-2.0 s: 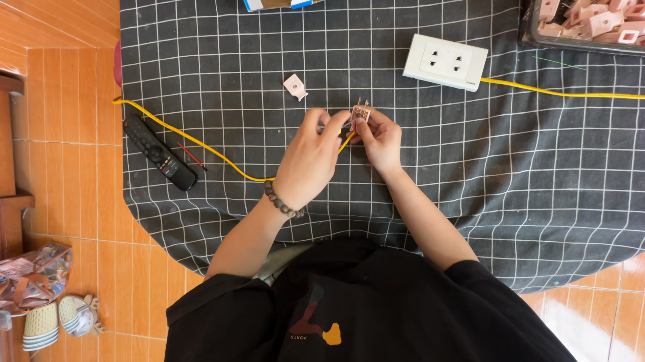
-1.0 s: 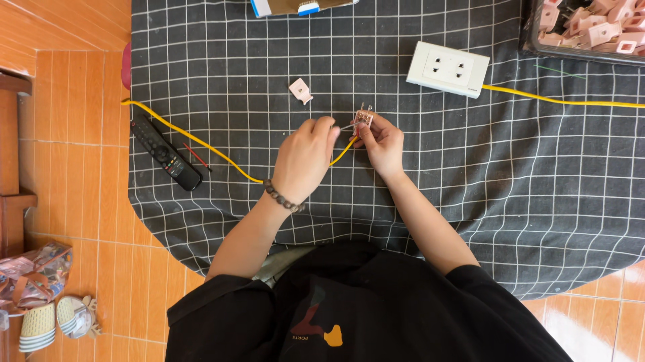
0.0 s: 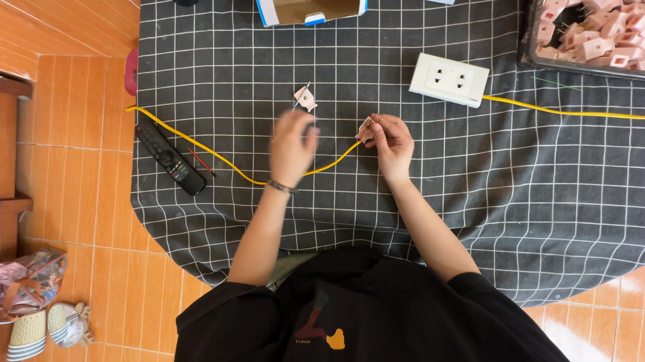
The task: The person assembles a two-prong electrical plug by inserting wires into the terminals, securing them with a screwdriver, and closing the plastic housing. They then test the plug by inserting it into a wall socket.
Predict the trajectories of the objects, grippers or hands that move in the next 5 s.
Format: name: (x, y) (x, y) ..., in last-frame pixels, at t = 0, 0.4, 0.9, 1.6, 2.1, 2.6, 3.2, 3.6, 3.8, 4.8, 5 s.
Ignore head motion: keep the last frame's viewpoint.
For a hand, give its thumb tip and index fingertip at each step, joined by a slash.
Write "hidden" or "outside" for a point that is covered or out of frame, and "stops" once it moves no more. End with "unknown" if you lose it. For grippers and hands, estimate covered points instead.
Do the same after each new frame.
yellow cable with stripped end: (247, 178) (248, 177) (246, 177) (250, 170) (250, 168) (250, 171) (252, 170) (250, 168) (252, 160) (252, 157) (252, 154)
metal plug prong: hidden hidden (372, 113) (376, 113) hidden hidden hidden (360, 93) (365, 76) (373, 98) (373, 96)
left hand: (308, 127)/(307, 116) (358, 151)/(358, 138) (357, 142)/(356, 136) (355, 128)/(359, 120) (360, 131)/(362, 120) (364, 130)/(367, 122) (364, 130)/(366, 124) (351, 105)/(351, 97) (354, 86)/(357, 82) (362, 103)/(366, 98) (366, 107)/(371, 101)
right hand: (377, 123)/(373, 114) (375, 121)/(375, 118) (372, 122)/(372, 123) (382, 121)/(374, 122) (378, 123)/(374, 126) (367, 128)/(367, 128) (367, 134)/(367, 136) (360, 135)/(361, 136) (360, 134)/(363, 131) (391, 97)/(392, 86) (379, 102)/(381, 89)

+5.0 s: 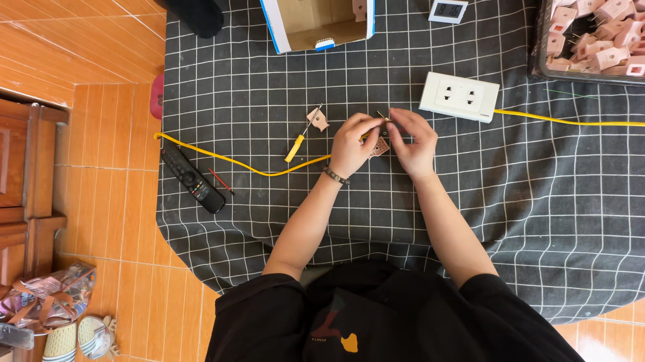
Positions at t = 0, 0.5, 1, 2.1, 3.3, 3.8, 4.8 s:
metal plug prong: hidden hidden hidden (386, 118) (387, 114) (386, 112) (384, 138)
right hand: (390, 122)/(391, 110) (379, 128)/(383, 112) (383, 124)/(387, 114) (390, 120)/(385, 118) (377, 128)/(386, 114) (380, 127)/(385, 113) (390, 122)/(387, 115)

